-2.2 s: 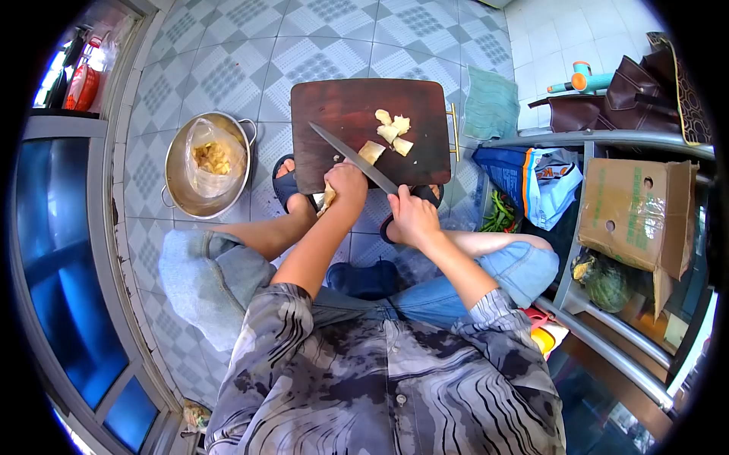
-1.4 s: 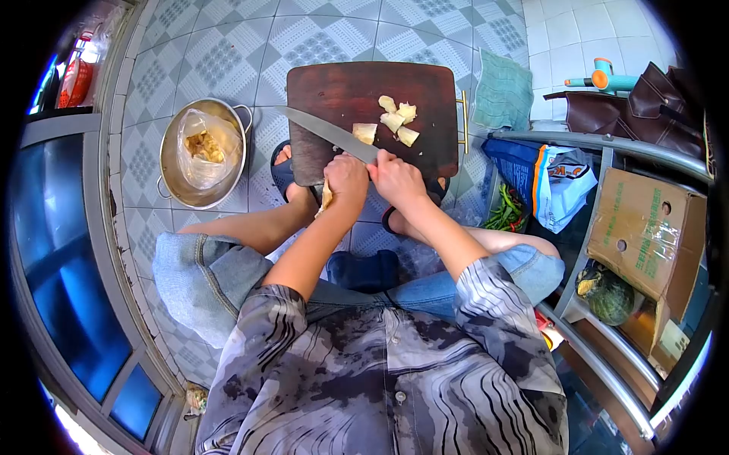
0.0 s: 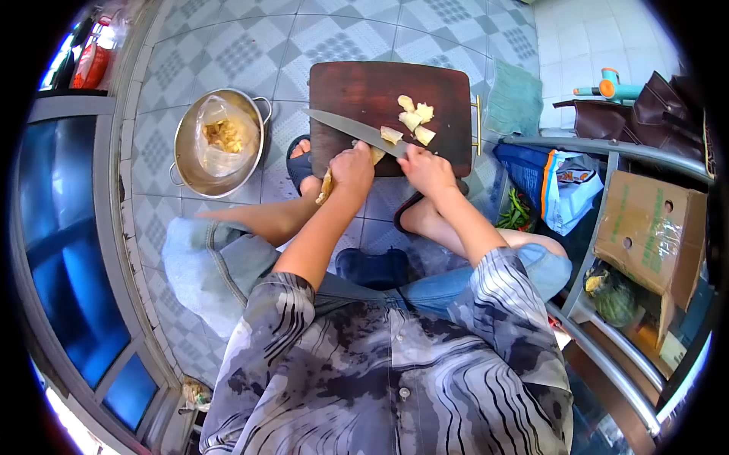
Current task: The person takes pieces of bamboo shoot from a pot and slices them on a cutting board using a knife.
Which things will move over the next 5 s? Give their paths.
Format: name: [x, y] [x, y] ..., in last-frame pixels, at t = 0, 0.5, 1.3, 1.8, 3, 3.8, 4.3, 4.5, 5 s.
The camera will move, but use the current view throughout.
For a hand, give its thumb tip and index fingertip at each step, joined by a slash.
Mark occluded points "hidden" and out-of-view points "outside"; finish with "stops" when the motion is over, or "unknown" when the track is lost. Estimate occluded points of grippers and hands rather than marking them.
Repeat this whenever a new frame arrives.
long kitchen knife: [374, 136] [393, 132] [379, 149] [361, 136] [367, 132] [371, 133] [449, 109] [503, 110] [522, 106]
long bamboo shoot strip: [349, 171] [352, 164] [361, 168] [352, 170] [350, 171] [346, 167] [346, 130] stops
left hand: [360, 155]/[356, 155] [358, 155]/[354, 156] [368, 157]/[359, 156] [366, 157]/[359, 157] [366, 156]/[361, 157] [359, 156]/[354, 156] [361, 133]/[347, 122] [373, 127]/[360, 106] [440, 135]/[454, 109]
right hand: [401, 161]/[415, 155] [423, 159]/[436, 160] [402, 181]/[416, 185] [383, 159]/[400, 155] [393, 156]/[409, 149] [394, 151]/[408, 147] [467, 128]/[469, 142] [520, 142]/[512, 157] [537, 136]/[515, 152]

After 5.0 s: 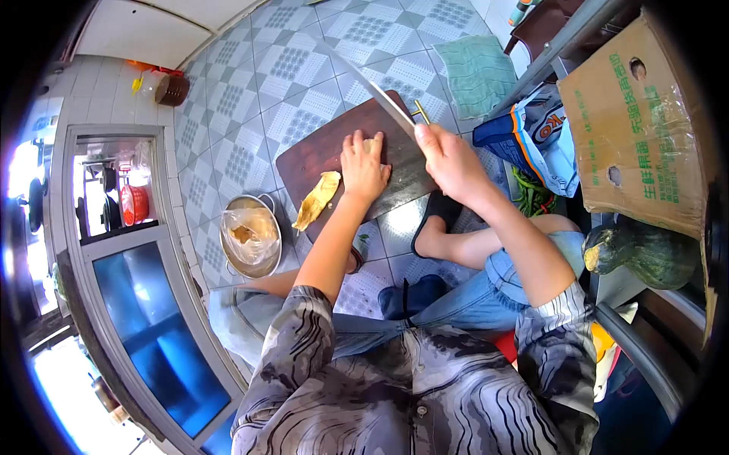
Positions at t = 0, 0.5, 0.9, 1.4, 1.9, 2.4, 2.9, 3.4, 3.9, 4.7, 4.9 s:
long kitchen knife: [391, 107] [395, 102] [395, 101] [394, 106] [389, 112] [346, 119] [343, 120] [343, 125] [377, 120] [288, 62] [266, 90]
long bamboo shoot strip: [317, 199] [317, 199] [317, 199] [317, 199] [317, 199] [317, 199] [317, 199] [317, 199] [319, 197] [166, 417] outside
bunch of cut bamboo shoot pieces: [368, 154] [376, 159] [367, 158] [380, 166] [377, 166] [238, 230] [251, 229] hidden hidden hidden hidden
left hand: [384, 166]/[380, 137] [381, 168]/[376, 149] [373, 163]/[366, 154] [386, 168]/[383, 161] [377, 172]/[372, 163] [234, 227]/[229, 227] [249, 232]/[235, 228] [222, 223]/[223, 224] [328, 195]/[307, 188] [161, 411]/[162, 384] outside
right hand: [419, 125]/[425, 151] [420, 123]/[426, 148] [419, 123]/[425, 147] [416, 125]/[425, 147] [414, 133]/[420, 155] [370, 131]/[376, 164] [365, 131]/[374, 159] [367, 138]/[374, 161] [403, 142]/[408, 164] [357, 122]/[364, 167] [323, 139]/[341, 180]

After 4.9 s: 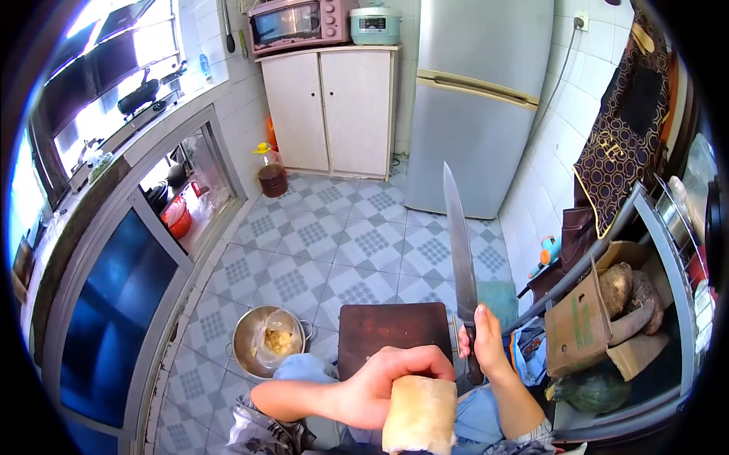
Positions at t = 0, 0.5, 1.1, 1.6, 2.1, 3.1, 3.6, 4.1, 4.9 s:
long kitchen knife: [465, 279] [456, 274] [454, 274] [435, 290] [426, 293] [421, 303] [419, 298] [417, 299] [423, 301]
long bamboo shoot strip: [420, 416] [406, 403] [378, 282] [358, 270] [355, 263] [345, 256] [351, 256] [351, 257] [357, 263]
left hand: [445, 406]/[445, 387] [425, 404]/[431, 379] [389, 272]/[394, 274] [352, 237]/[376, 262] [350, 235]/[369, 263] [345, 240]/[358, 257] [349, 251]/[363, 261] [353, 246]/[363, 249] [342, 240]/[372, 238]
right hand: [479, 306]/[469, 324] [473, 305]/[458, 323] [471, 306]/[455, 321] [454, 321]/[452, 331] [450, 327]/[449, 334] [449, 331]/[453, 337] [452, 334]/[456, 346] stops

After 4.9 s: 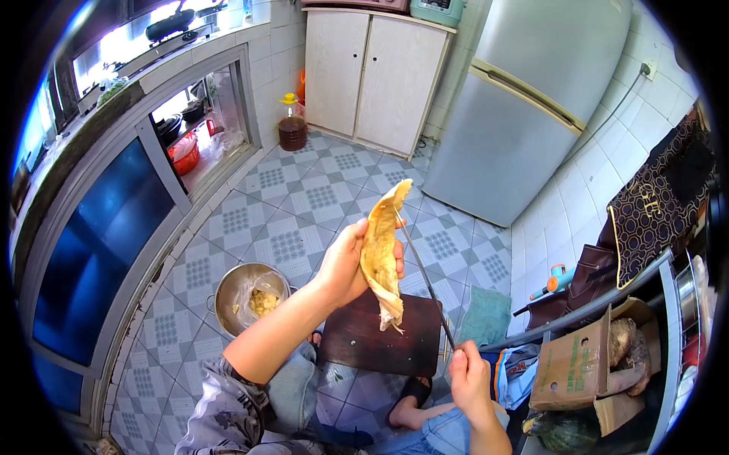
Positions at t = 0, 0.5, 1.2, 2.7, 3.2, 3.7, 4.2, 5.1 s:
long kitchen knife: [436, 307] [435, 308] [436, 313] [440, 327] [436, 339] [394, 325] [395, 326] [377, 328]
long bamboo shoot strip: [380, 253] [402, 255] [401, 261] [386, 281] [372, 344] [373, 342] [368, 341] [363, 344]
left hand: [368, 221]/[401, 226] [407, 261]/[411, 248] [398, 257]/[407, 244] [380, 261]/[385, 266] [377, 339]/[376, 344] [382, 349]/[372, 333] [375, 340]/[373, 326] [370, 340]/[368, 325]
right hand: [460, 349]/[457, 359] [453, 351]/[450, 362] [454, 351]/[451, 360] [457, 352]/[467, 359] [448, 360]/[453, 370] [404, 343]/[410, 351] [406, 345]/[412, 352] [391, 350]/[401, 353]

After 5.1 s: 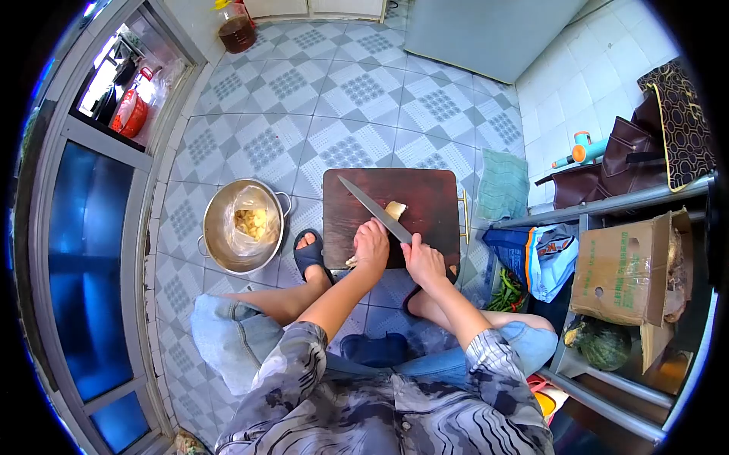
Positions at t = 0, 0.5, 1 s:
left hand: [379, 233]/[372, 216] [379, 233]/[372, 226] [376, 236]/[370, 233]

